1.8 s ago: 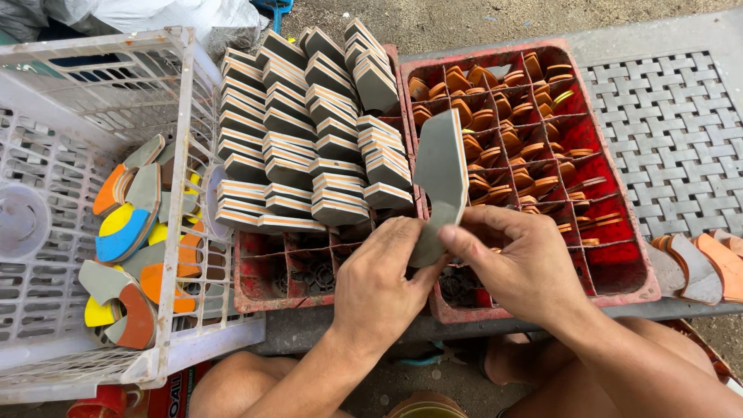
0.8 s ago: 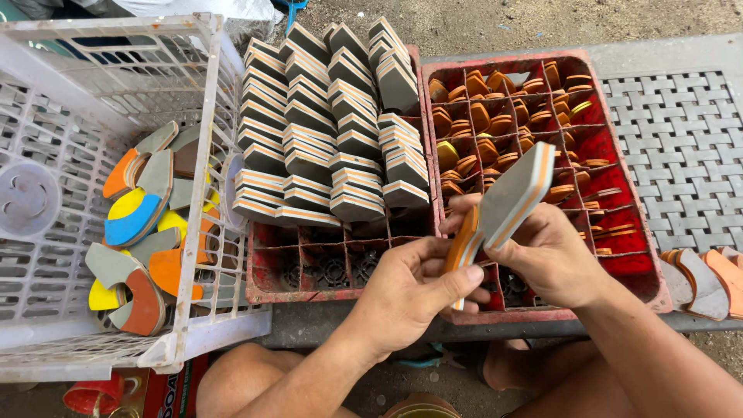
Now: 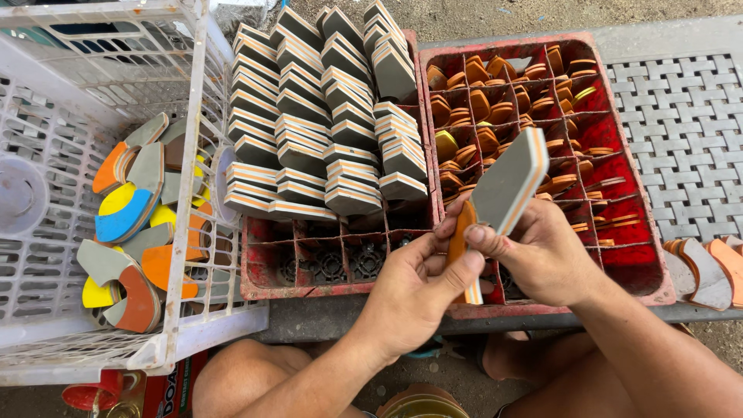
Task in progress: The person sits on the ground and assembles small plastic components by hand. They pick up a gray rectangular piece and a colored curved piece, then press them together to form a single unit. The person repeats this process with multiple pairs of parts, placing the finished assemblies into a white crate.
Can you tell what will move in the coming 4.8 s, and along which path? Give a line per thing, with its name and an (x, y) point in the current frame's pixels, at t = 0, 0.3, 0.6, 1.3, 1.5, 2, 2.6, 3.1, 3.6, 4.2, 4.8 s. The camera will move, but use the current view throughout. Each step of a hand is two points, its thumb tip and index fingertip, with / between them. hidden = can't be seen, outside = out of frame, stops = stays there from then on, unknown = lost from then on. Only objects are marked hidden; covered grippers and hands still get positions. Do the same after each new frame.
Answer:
gray layered knife-shaped piece with orange handle: (493, 211) (521, 216) (526, 231) (460, 281) (458, 270) (423, 216) (413, 220) (416, 221) (429, 224) stops
left hand: (473, 255)/(477, 230) (470, 265)/(480, 241) (455, 266)/(491, 280) (463, 287)/(454, 325) (451, 265)/(466, 307) (422, 243)/(435, 231) (419, 247)/(435, 234) (422, 244)/(439, 236) (434, 251)/(448, 245) (431, 254)/(444, 240) (433, 248)/(445, 238)
right hand: (471, 232)/(455, 219) (503, 239)/(474, 209) (520, 267)/(487, 228) (463, 300)/(449, 278) (458, 284)/(443, 265) (520, 223)/(513, 212) (509, 229)/(502, 214) (511, 235)/(512, 228) (517, 227)/(516, 213) (522, 231)/(502, 217) (548, 189)/(525, 163)

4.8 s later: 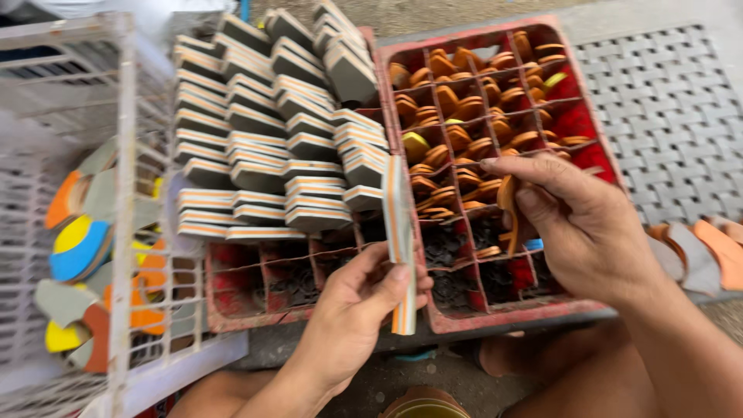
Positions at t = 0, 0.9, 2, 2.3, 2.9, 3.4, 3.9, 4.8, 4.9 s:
gray layered knife-shaped piece with orange handle: (401, 244) (408, 244) (411, 245) (411, 245) (418, 251) (414, 247) (396, 242) (397, 249) (397, 249)
orange curved handle piece: (509, 212) (430, 287) (427, 294) (427, 294) (430, 300) (428, 298) (416, 285) stops
left hand: (404, 267)/(418, 252) (409, 278)/(422, 243) (412, 277)/(425, 246) (412, 278)/(425, 247) (429, 307)/(433, 245) (426, 303)/(435, 245) (414, 291)/(411, 234) (416, 300)/(426, 251) (416, 302)/(429, 255)
right hand: (519, 194)/(494, 167) (428, 272)/(421, 247) (423, 271)/(415, 249) (424, 273)/(418, 250) (426, 276)/(420, 255) (424, 278)/(418, 250) (425, 354)/(401, 222) (421, 361)/(408, 228) (422, 362)/(408, 228)

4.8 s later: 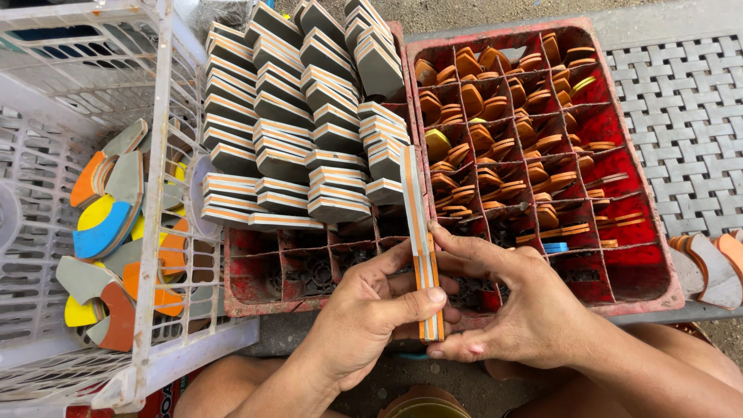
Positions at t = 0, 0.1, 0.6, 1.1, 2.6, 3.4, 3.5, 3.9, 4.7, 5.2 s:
gray layered knife-shaped piece with orange handle: (420, 242) (420, 242) (442, 241) (448, 245) (453, 206) (474, 204) (474, 203) (474, 224) (441, 264) (439, 259)
orange curved handle piece: (437, 282) (437, 283) (448, 285) (455, 295) hidden hidden hidden (448, 250) (441, 274) (440, 269)
left hand: (438, 294)/(448, 246) (438, 296)/(451, 250) (447, 298)/(412, 216) (454, 303)/(422, 228) (468, 309)/(450, 249) (474, 326)/(437, 224) (473, 309)/(424, 224) (416, 270)/(409, 242) (438, 282)/(412, 243) (451, 281)/(426, 238)
right hand: (440, 354)/(431, 222) (441, 356)/(432, 222) (462, 267)/(449, 208) (444, 268)/(427, 247) (490, 236)/(494, 222) (469, 251)/(492, 249) (471, 243)/(492, 245) (483, 247)/(513, 209) (460, 262)/(465, 227) (470, 269)/(458, 238)

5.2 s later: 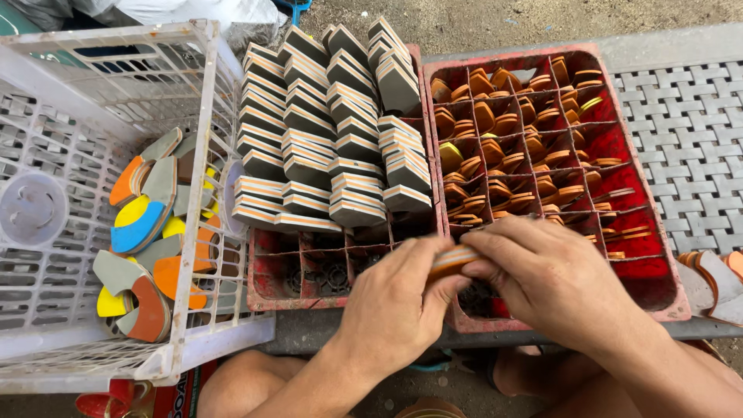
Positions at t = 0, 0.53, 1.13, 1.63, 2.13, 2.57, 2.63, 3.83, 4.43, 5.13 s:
gray layered knife-shaped piece with orange handle: (453, 260) (476, 222) (465, 259) (472, 245) (477, 296) (451, 285) (453, 294) (426, 247) (172, 250) (172, 250)
orange curved handle piece: (453, 269) (455, 269) hidden hidden (471, 344) (461, 342) (464, 347) hidden hidden hidden
left hand: (464, 278)/(440, 240) (425, 243)/(457, 259) (477, 311)/(481, 279) (481, 307)/(487, 281) (433, 255)/(484, 300) (445, 274)/(472, 306) (441, 270)/(475, 306) (374, 260)/(404, 276) (70, 257)/(76, 252) (361, 221)/(319, 213)
right hand: (481, 270)/(470, 241) (511, 257)/(481, 204) (476, 275)/(459, 235) (469, 272)/(460, 248) (537, 258)/(435, 244) (474, 254)/(425, 261) (481, 255)/(426, 263) (576, 177)/(514, 177) (531, 218)/(537, 209) (510, 228)/(519, 216)

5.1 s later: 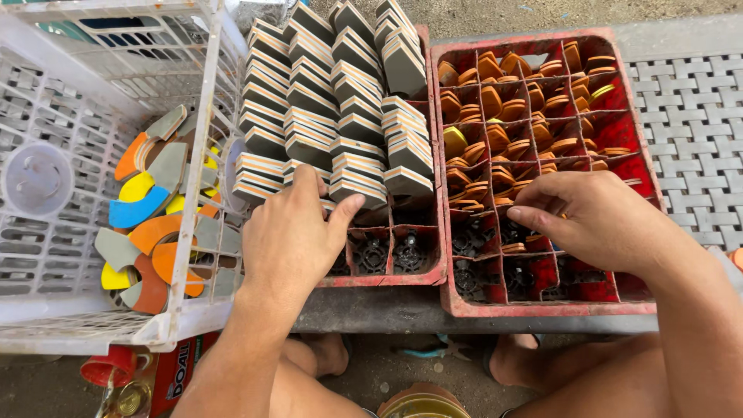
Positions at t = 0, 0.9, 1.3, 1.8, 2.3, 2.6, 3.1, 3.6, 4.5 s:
gray layered knife-shaped piece: (358, 195) (414, 232) (479, 250) (459, 221) (444, 209) (443, 207) (451, 216) (440, 215) (453, 212)
orange curved handle piece: hidden hidden hidden hidden hidden (562, 201) (487, 228) (477, 233) (464, 256)
left hand: (359, 199)/(318, 189) (406, 254)/(367, 253) (484, 281)/(492, 240) (459, 247)/(460, 225) (448, 233)/(454, 218) (447, 232)/(453, 218) (456, 235)/(463, 216) (449, 234)/(464, 221) (454, 240)/(456, 212)
right hand: (511, 212)/(522, 201) (465, 260)/(459, 201) (502, 234)/(478, 221) (523, 242)/(509, 234) (539, 226)/(520, 214) (585, 157)/(579, 149) (493, 225)/(500, 211) (479, 238)/(480, 203) (469, 235)/(461, 207)

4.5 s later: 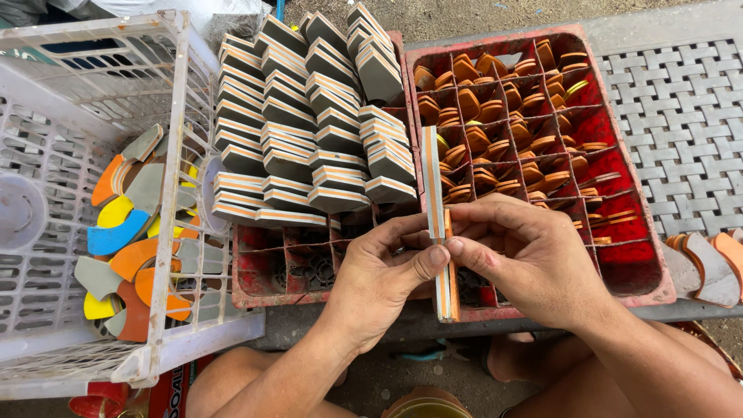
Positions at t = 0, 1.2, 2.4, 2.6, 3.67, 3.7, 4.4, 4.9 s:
gray layered knife-shaped piece: (438, 223) (440, 217) (432, 205) (457, 205) (455, 208) (456, 206) (462, 226) (450, 223)
left hand: (440, 252)/(442, 221) (453, 271)/(461, 229) (451, 275)/(449, 251) (452, 285)/(460, 272) (449, 275)/(433, 263) (449, 276)/(433, 262) (458, 271)/(456, 249) (461, 271)/(466, 252)
right hand: (455, 245)/(446, 216) (455, 247)/(451, 217) (472, 249)/(464, 221) (489, 241)/(470, 213) (465, 230)/(457, 212) (466, 229)/(457, 214) (460, 246)/(453, 220) (458, 243)/(446, 216)

